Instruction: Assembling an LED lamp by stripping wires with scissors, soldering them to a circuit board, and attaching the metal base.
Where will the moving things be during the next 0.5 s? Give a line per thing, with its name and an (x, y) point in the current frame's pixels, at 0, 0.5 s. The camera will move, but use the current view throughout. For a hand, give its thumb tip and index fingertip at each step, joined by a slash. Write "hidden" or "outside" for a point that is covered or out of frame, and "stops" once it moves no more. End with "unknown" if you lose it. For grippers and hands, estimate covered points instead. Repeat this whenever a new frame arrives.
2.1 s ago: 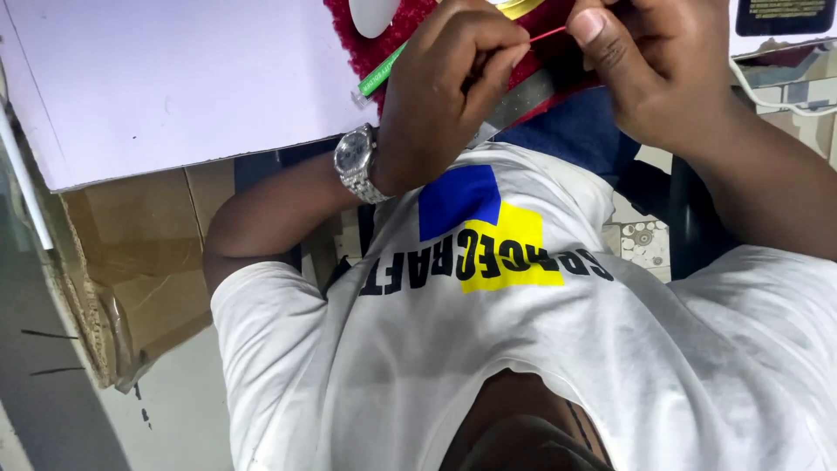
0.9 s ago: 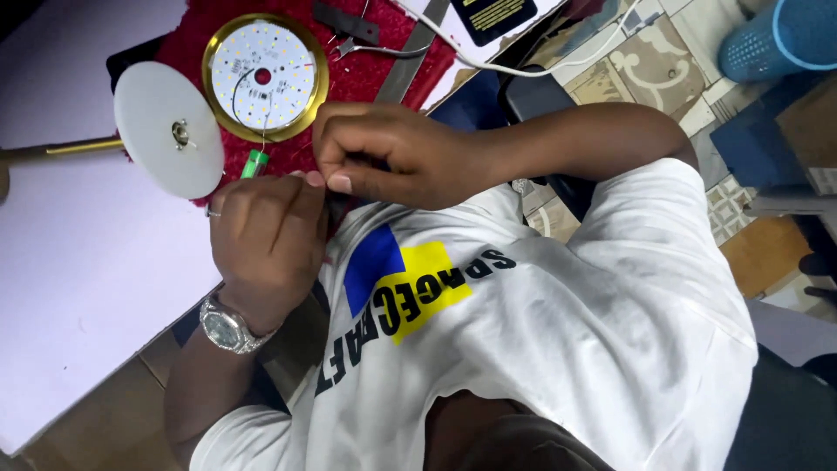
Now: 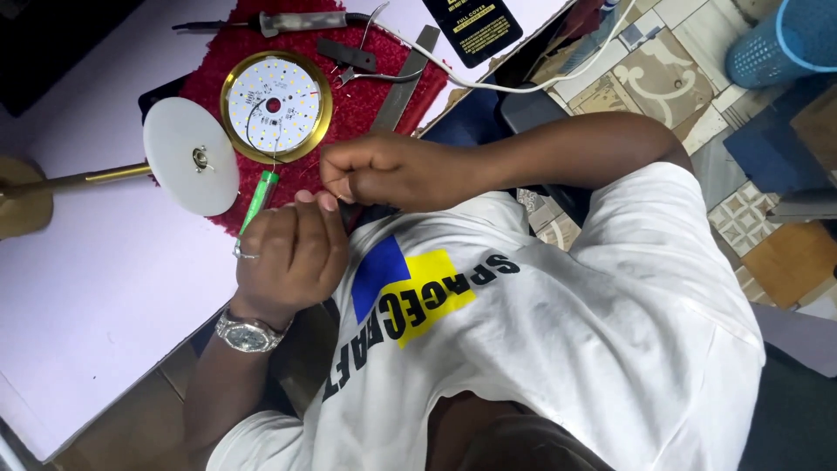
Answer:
left hand: (320, 190)/(335, 199) (309, 189)/(312, 196)
right hand: (344, 185)/(344, 202) (331, 196)/(315, 186)

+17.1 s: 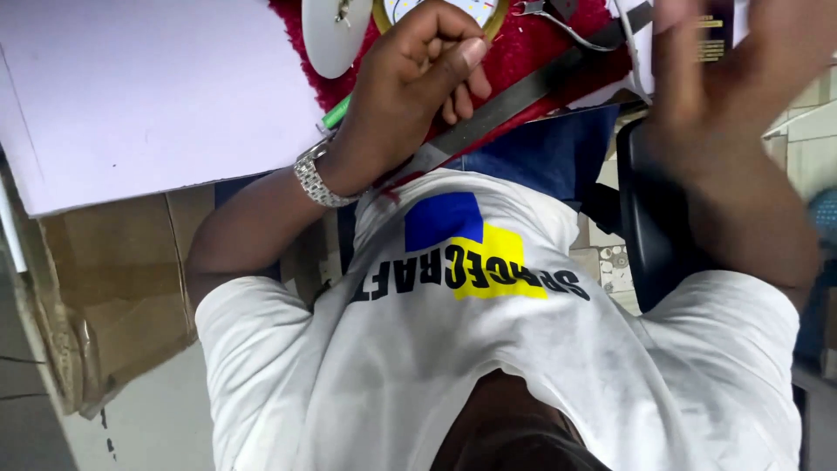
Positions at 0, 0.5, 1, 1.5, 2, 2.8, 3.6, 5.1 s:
thin red wire: hidden (495, 81) (500, 117) (489, 108) (488, 107) (372, 105) (385, 154) (383, 116)
left hand: (479, 49)/(482, 56) (486, 88)/(489, 96) (485, 131)/(492, 110) (479, 115)/(483, 124) (475, 116)/(474, 98) (346, 105)/(352, 111) (367, 153)/(370, 150) (377, 120)/(377, 116)
right hand: (636, 38)/(639, 20) (503, 70)/(513, 66) (518, 100)/(524, 113) (503, 95)/(504, 90) (545, 56)/(544, 73) (384, 124)/(393, 108) (404, 148)/(406, 156) (402, 111)/(405, 107)

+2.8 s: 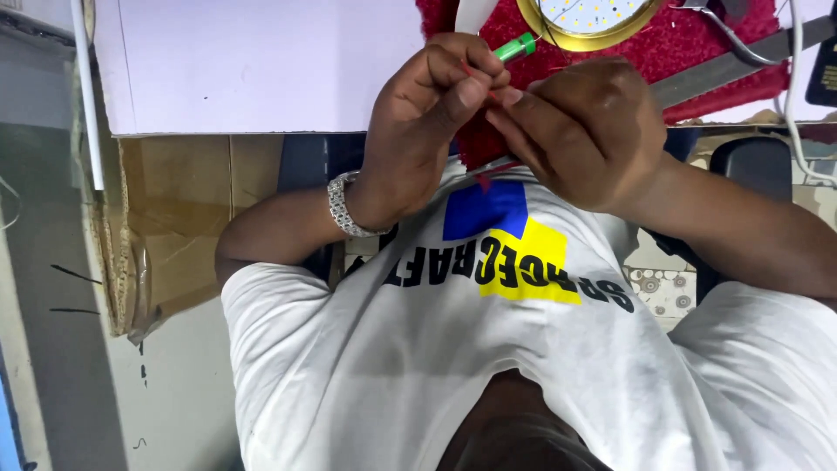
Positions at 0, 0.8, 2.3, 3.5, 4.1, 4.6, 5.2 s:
thin red wire: (494, 92) (506, 147) (511, 106) (508, 86) (503, 78) (512, 102) (510, 87)
left hand: (474, 88)/(475, 94) (489, 142)/(497, 139) (504, 109)/(503, 104) (501, 92)/(499, 87) (493, 82)/(496, 78) (510, 105)/(506, 101) (500, 90)/(497, 85)
right hand: (495, 113)/(515, 98) (528, 143)/(522, 151) (537, 104)/(536, 100) (541, 88)/(542, 80) (514, 99)/(532, 71) (534, 107)/(535, 107) (538, 91)/(539, 82)

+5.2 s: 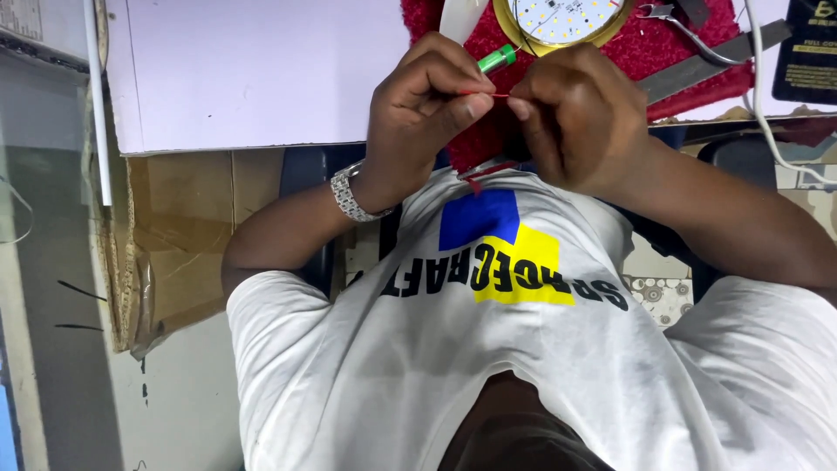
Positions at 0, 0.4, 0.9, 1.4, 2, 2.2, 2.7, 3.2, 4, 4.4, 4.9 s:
thin red wire: (494, 96) (488, 87) (554, 41) (513, 105) (520, 116) (537, 105) (511, 128) (480, 112) (476, 104) (466, 120) (469, 112)
lamp stand with white disc and brass stem: (463, 17) (463, 17) hidden hidden (514, 75) (518, 60) (485, 74) (466, 79) (475, 78) stops
right hand: (520, 98)/(521, 91) (496, 119)/(527, 82) (567, 44)/(576, 51) (524, 105)/(529, 93) (531, 118)/(534, 110) (549, 110)/(550, 111) (520, 135)/(516, 133) (486, 123)/(495, 116) (493, 88)/(493, 80) (472, 112)/(466, 94) (475, 93)/(486, 87)

